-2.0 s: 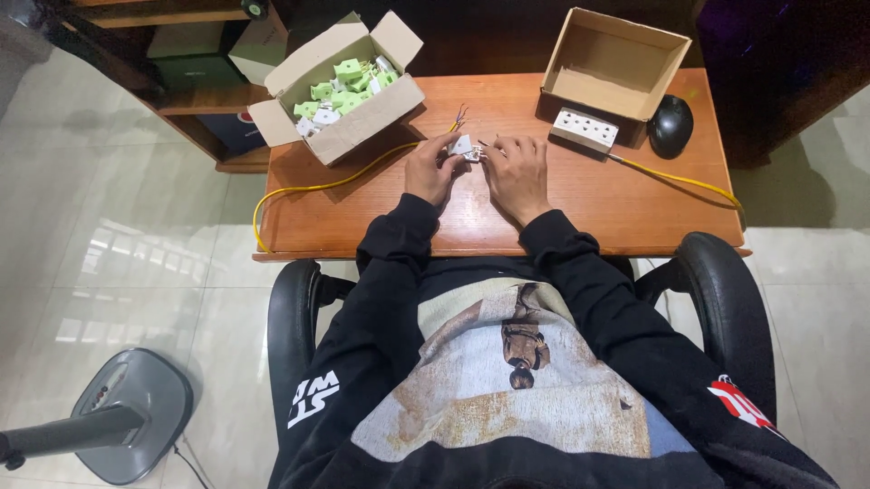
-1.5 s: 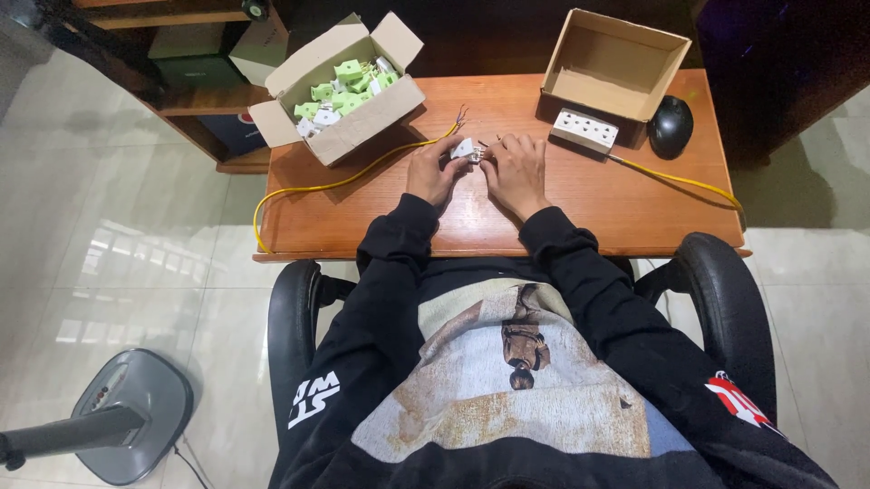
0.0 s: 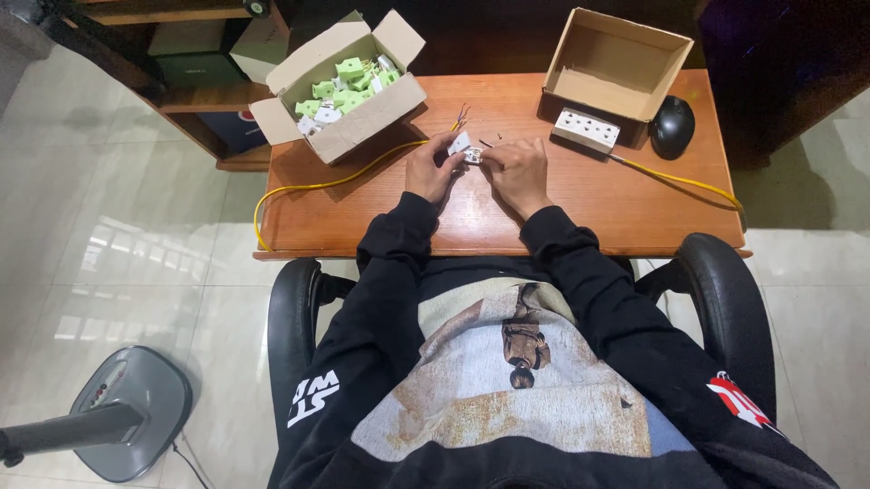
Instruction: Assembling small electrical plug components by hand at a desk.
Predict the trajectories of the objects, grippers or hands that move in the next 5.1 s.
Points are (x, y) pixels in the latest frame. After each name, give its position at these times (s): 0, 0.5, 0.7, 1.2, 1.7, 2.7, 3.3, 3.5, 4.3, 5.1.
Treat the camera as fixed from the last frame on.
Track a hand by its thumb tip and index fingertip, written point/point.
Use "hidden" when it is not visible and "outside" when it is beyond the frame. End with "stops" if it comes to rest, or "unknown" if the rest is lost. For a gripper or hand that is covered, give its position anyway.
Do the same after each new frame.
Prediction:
white two-pin plug: (468, 151) (465, 151) (465, 150) (475, 154) (474, 153) (452, 139) (464, 133) stops
yellow-handled screwdriver: (488, 145) (488, 145) (488, 145) (488, 145) (488, 145) (502, 155) (496, 159) (493, 160) (538, 164) (538, 164)
left hand: (466, 155)/(460, 132) (468, 158)/(461, 136) (465, 159)/(461, 136) (474, 166)/(475, 145) (475, 162)/(473, 144) (456, 150)/(452, 136) (469, 144)/(465, 134) stops
right hand: (484, 156)/(480, 157) (483, 157)/(477, 161) (487, 156)/(476, 161) (506, 148)/(497, 137) (500, 144)/(491, 135) (505, 144)/(496, 147) (502, 144)/(494, 147) (503, 146)/(498, 148) (479, 138)/(485, 141) (469, 137)/(475, 131)

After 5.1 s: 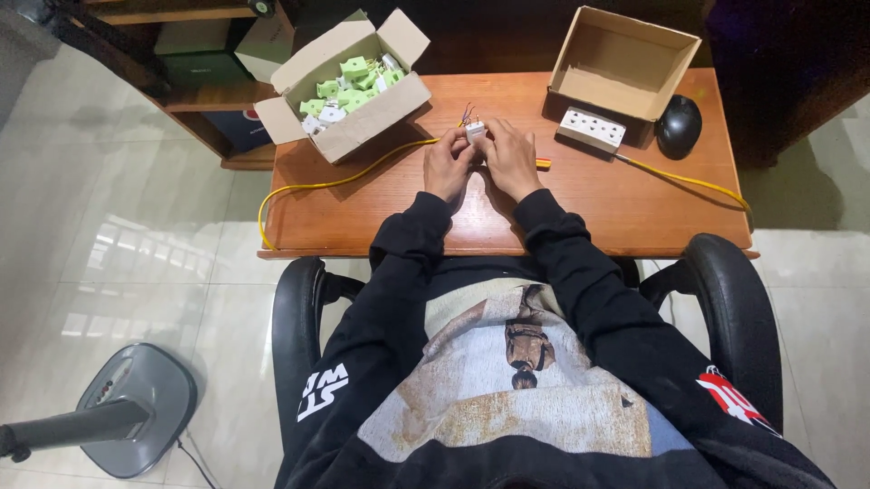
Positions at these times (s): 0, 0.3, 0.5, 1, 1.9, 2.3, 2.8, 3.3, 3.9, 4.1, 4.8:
white two-pin plug: (474, 132) (475, 132) (473, 131) (465, 129) (494, 140) stops
yellow-handled screwdriver: (541, 163) (541, 163) (541, 163) (523, 155) (508, 128) stops
left hand: (479, 144)/(475, 132) (478, 147)/(476, 134) (479, 147)/(478, 133) (472, 143)/(466, 129) (462, 134)/(458, 112) (468, 123)/(463, 128) (473, 134)/(470, 127) (470, 133)/(465, 134) (479, 140)/(480, 128) stops
right hand: (473, 136)/(479, 131) (475, 131)/(476, 133) (471, 134)/(475, 129) (509, 158)/(505, 144) (494, 143)/(493, 125) (491, 150)/(490, 132) (492, 148)/(491, 131) (491, 150)/(490, 133) (492, 147)/(491, 130) stops

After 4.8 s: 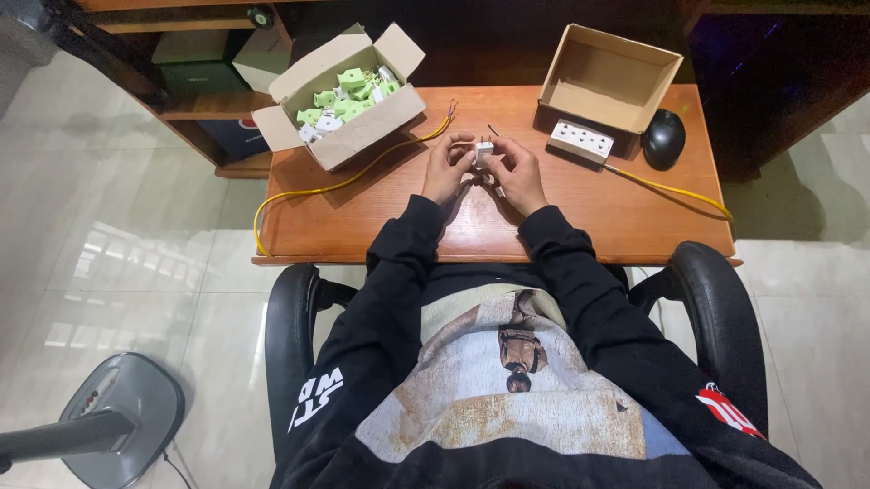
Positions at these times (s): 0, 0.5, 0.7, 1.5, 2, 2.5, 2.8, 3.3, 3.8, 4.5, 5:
white two-pin plug: (484, 152) (480, 152) (478, 153) (479, 151) (475, 148) (468, 146) (483, 155) (499, 150) (494, 155) stops
left hand: (475, 151)/(472, 134) (483, 164)/(480, 140) (481, 157)/(476, 136) (484, 159)/(473, 138) (482, 158)/(468, 133) (474, 148)/(465, 133) (486, 147)/(479, 140) (416, 180)/(408, 170) (411, 179)/(402, 163) (415, 168)/(411, 172) (457, 169)/(447, 161)

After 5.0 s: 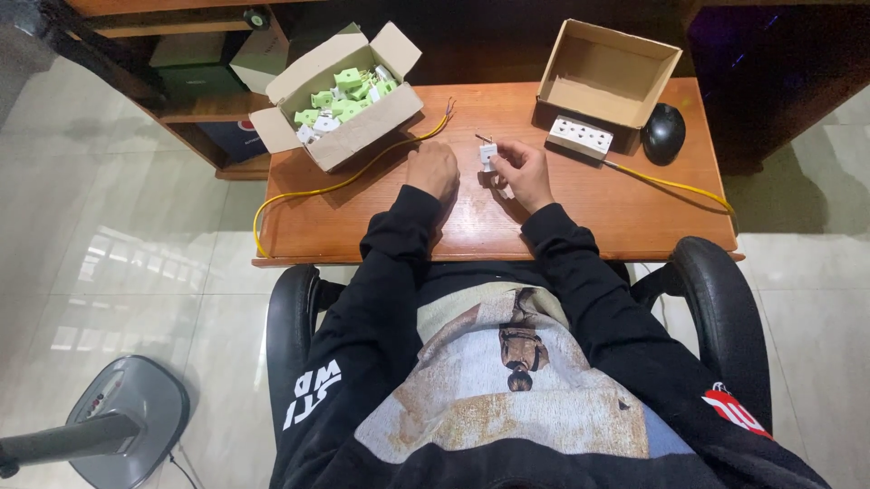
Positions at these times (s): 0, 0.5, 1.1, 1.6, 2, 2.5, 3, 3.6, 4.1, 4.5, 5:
white two-pin plug: (488, 153) (487, 153) (484, 154) (486, 151) (481, 151) (481, 153) (458, 136) stops
yellow-handled screwdriver: (487, 140) (487, 138) (485, 138) (485, 139) (485, 138) (484, 138) (507, 155) stops
left hand: (454, 166)/(445, 158) (462, 165)/(457, 164) (476, 152)/(481, 150) (484, 155)/(487, 147) (488, 165)/(486, 150) (487, 165)/(482, 153) (467, 146)/(456, 141) (465, 149)/(456, 141) stops
right hand: (489, 158)/(489, 142) (488, 157)/(488, 141) (484, 159)/(485, 142) (487, 156)/(488, 141) (484, 158)/(484, 143) (482, 157)/(487, 139) (511, 160)/(510, 152) (505, 153)/(502, 147) (506, 156)/(499, 140) (502, 156)/(513, 149) (500, 152)/(519, 150)

